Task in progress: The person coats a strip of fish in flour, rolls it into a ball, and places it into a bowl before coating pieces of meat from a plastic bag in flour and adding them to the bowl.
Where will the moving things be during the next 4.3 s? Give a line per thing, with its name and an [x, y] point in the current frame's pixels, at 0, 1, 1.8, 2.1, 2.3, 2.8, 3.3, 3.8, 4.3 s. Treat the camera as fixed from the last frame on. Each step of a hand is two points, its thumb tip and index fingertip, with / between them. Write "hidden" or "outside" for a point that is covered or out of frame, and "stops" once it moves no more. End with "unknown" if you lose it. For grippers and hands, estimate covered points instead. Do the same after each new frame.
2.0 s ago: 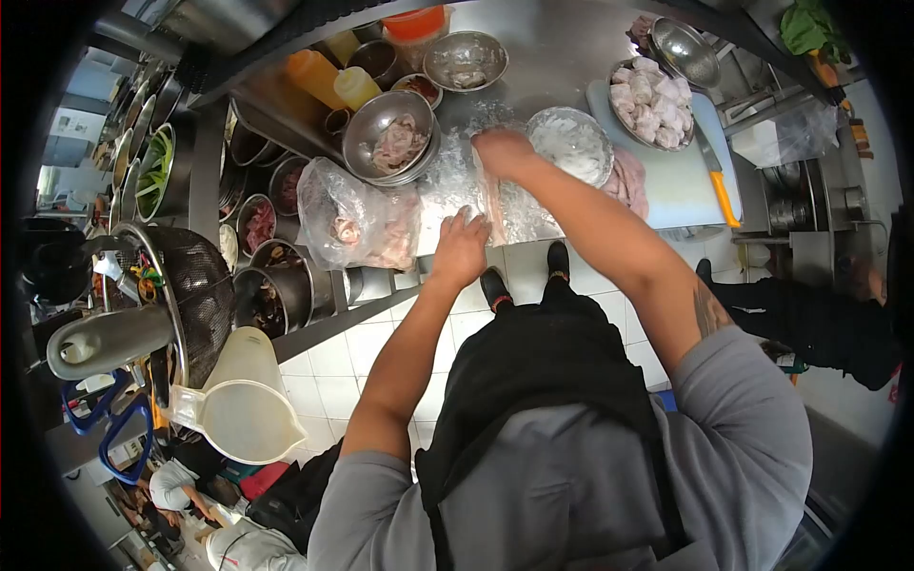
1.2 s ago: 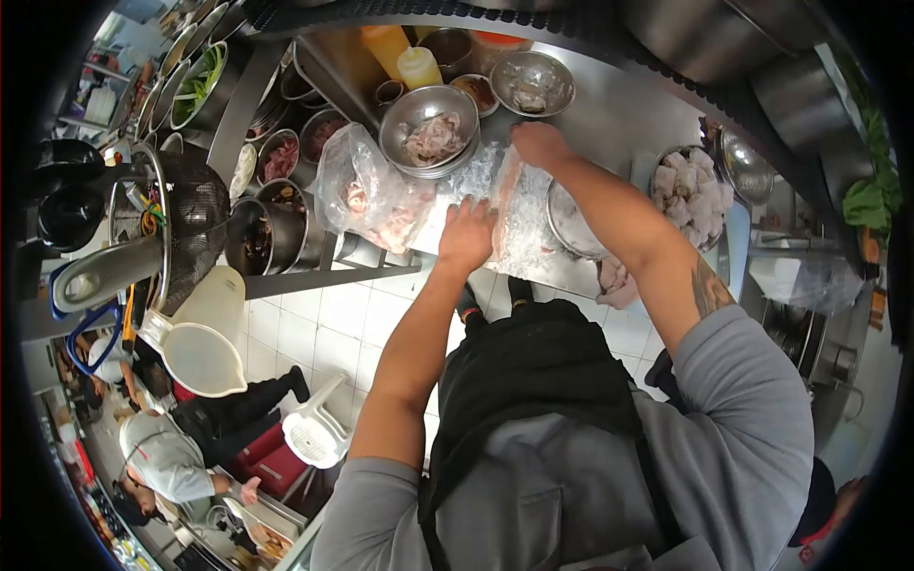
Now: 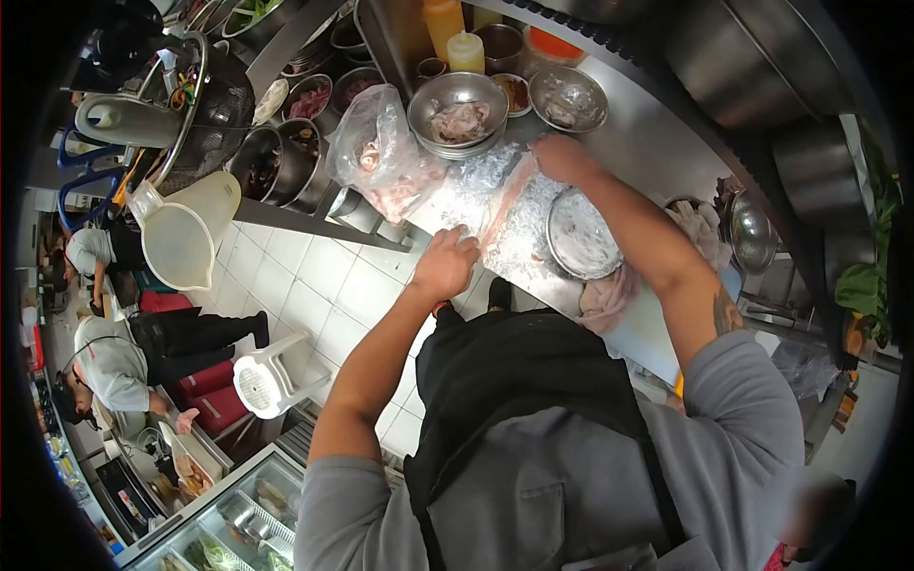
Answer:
long pale pink strip of fish: [507, 197] [502, 195] [485, 213] [485, 214] [487, 211] [488, 209] [500, 196] [502, 194] [520, 187]
left hand: [465, 268]/[475, 250] [473, 266]/[482, 243] [475, 263]/[482, 241] [471, 264]/[481, 242] [467, 268]/[478, 247] [451, 265]/[463, 240] [461, 240]/[473, 222] [459, 271]/[470, 257] [464, 247]/[470, 229]
right hand: [544, 158]/[537, 151] [536, 149]/[535, 146] [495, 211]/[494, 192] [489, 203]/[494, 190] [490, 194]/[494, 186] [517, 190]/[513, 188] [529, 204]/[521, 204] [549, 168]/[541, 167] [569, 119]/[561, 111]

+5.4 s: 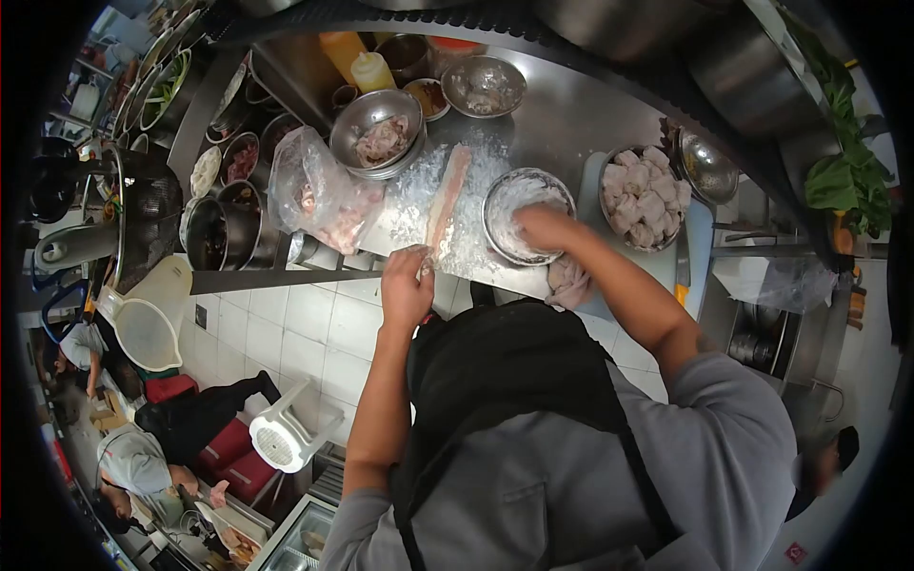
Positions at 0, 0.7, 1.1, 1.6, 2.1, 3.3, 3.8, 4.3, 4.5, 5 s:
long pale pink strip of fish: [447, 197] [447, 197] [427, 200] [419, 202] [428, 192] [425, 217] [425, 227] [421, 228] [421, 224] [417, 202]
small floured piece of filling: [520, 228] [442, 219] [424, 248] [418, 252] hidden hidden hidden hidden hidden hidden
left hand: [426, 265]/[427, 250] [430, 228]/[438, 212] [416, 248]/[424, 235] [421, 252]/[429, 240] [425, 240]/[433, 219] [426, 243]/[438, 223] [426, 248]/[436, 228] [422, 239]/[432, 218] [422, 229]/[434, 210] [429, 217]/[432, 193]
right hand: [521, 232]/[517, 222] [448, 227]/[445, 208] [437, 263]/[436, 249] [435, 254]/[436, 245] [443, 244]/[446, 225] [441, 257]/[443, 240] [444, 253]/[446, 236] [448, 240]/[450, 220] [442, 236]/[444, 214] [439, 213]/[447, 191]

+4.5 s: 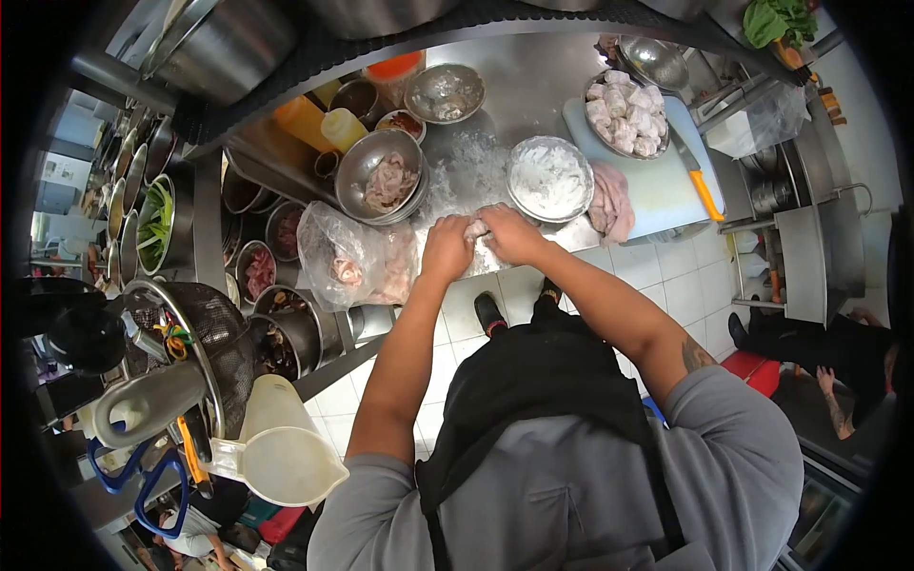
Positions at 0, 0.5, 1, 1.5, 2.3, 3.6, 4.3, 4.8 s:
long pale pink strip of fish: [477, 228] [465, 214] [468, 210] [468, 200] [468, 196] [470, 209] [470, 206] [487, 222]
left hand: [466, 241]/[467, 220] [467, 227]/[457, 206] [456, 209]/[472, 197] [442, 187]/[468, 175] [475, 196]/[471, 186] [452, 206]/[462, 196] [462, 212]/[460, 201] [464, 219]/[472, 210]
right hand: [489, 236]/[480, 217] [475, 218]/[470, 197] [484, 232]/[467, 184] [484, 218]/[464, 175] [487, 215]/[473, 170] [487, 229]/[476, 176] [486, 220]/[473, 178] [505, 228]/[479, 195]

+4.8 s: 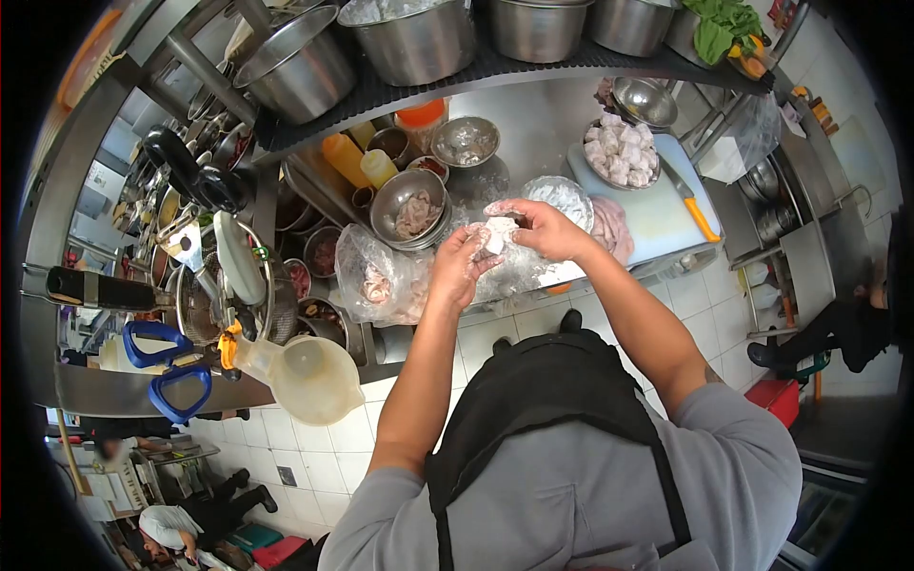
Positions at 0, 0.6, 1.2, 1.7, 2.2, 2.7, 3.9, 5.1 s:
long pale pink strip of fish: [497, 234] [496, 238] [491, 245] [484, 215] [484, 214] [486, 225] [492, 240] [492, 240]
small floured piece of filling: hidden hidden hidden hidden hidden hidden [462, 260] [428, 289]
left hand: [478, 234]/[486, 227] [489, 239]/[487, 226] [488, 253]/[481, 235] [484, 233]/[475, 219] [498, 250]/[493, 231] [506, 270]/[493, 249] [464, 264]/[450, 258] [431, 283]/[418, 279]
right hand: [512, 238]/[490, 212] [511, 242]/[494, 217] [504, 244]/[498, 235] [491, 202]/[488, 200] [488, 197]/[482, 198] [484, 197]/[479, 197] [447, 170]/[442, 169] [411, 221]/[403, 215]

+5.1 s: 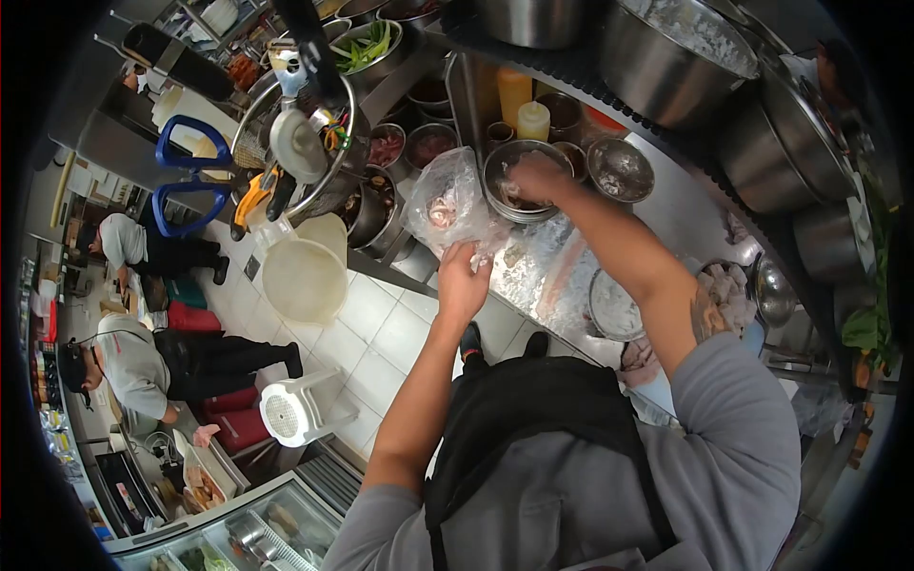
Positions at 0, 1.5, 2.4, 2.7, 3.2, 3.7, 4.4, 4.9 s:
small floured piece of filling: [478, 260] [452, 277] hidden hidden hidden hidden hidden hidden
clump of raw meat slices: [517, 190] [524, 178] [532, 166] [533, 168] [522, 188] [527, 185] stops
left hand: [485, 259]/[478, 245] [461, 278]/[455, 267] [518, 145]/[522, 143] [526, 146]/[530, 143] [496, 177]/[495, 168] [494, 177]/[489, 164] [501, 181]/[501, 174] [500, 185]/[504, 171]
right hand: [520, 190]/[518, 179] [520, 157]/[519, 151] [543, 138]/[541, 141] [542, 136]/[537, 134] [529, 183]/[527, 174] [527, 168]/[530, 164] [526, 167]/[523, 159] [535, 182]/[532, 176]

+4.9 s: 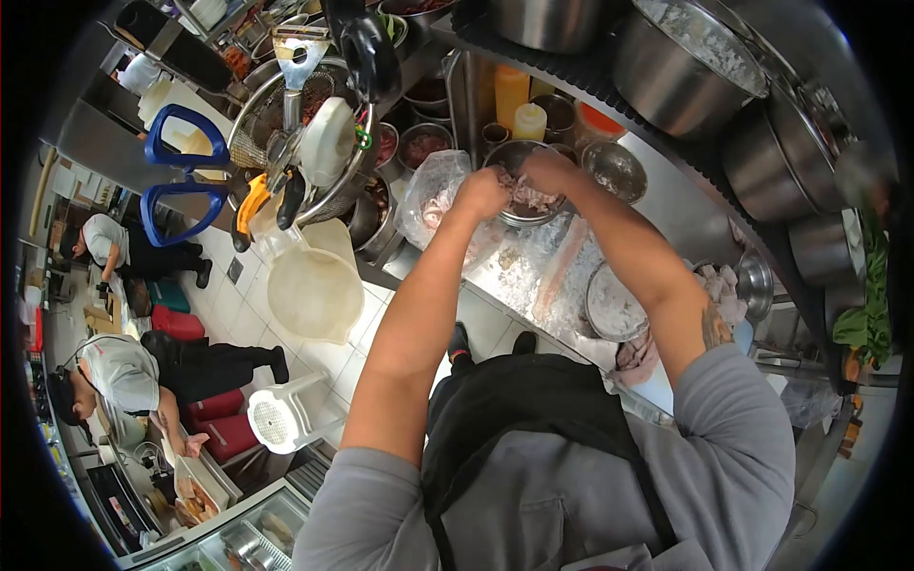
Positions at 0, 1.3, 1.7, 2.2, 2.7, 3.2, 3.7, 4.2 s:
clump of raw meat slices: [527, 193] [528, 172] [532, 158] [519, 183] [520, 172] [522, 191] [525, 193] [516, 191]
left hand: [499, 188]/[502, 173] [504, 184]/[492, 166] [517, 174]/[512, 164] [502, 171]/[502, 165] [509, 140]/[508, 129] [511, 168]/[506, 161] [507, 172]/[497, 164] [492, 170]/[486, 164]
right hand: [532, 184]/[528, 178] [531, 161]/[529, 157] [540, 154]/[523, 145] [539, 181]/[527, 167] [525, 165]/[510, 151] [535, 180]/[533, 177] [529, 174]/[531, 170] [526, 181]/[527, 175]

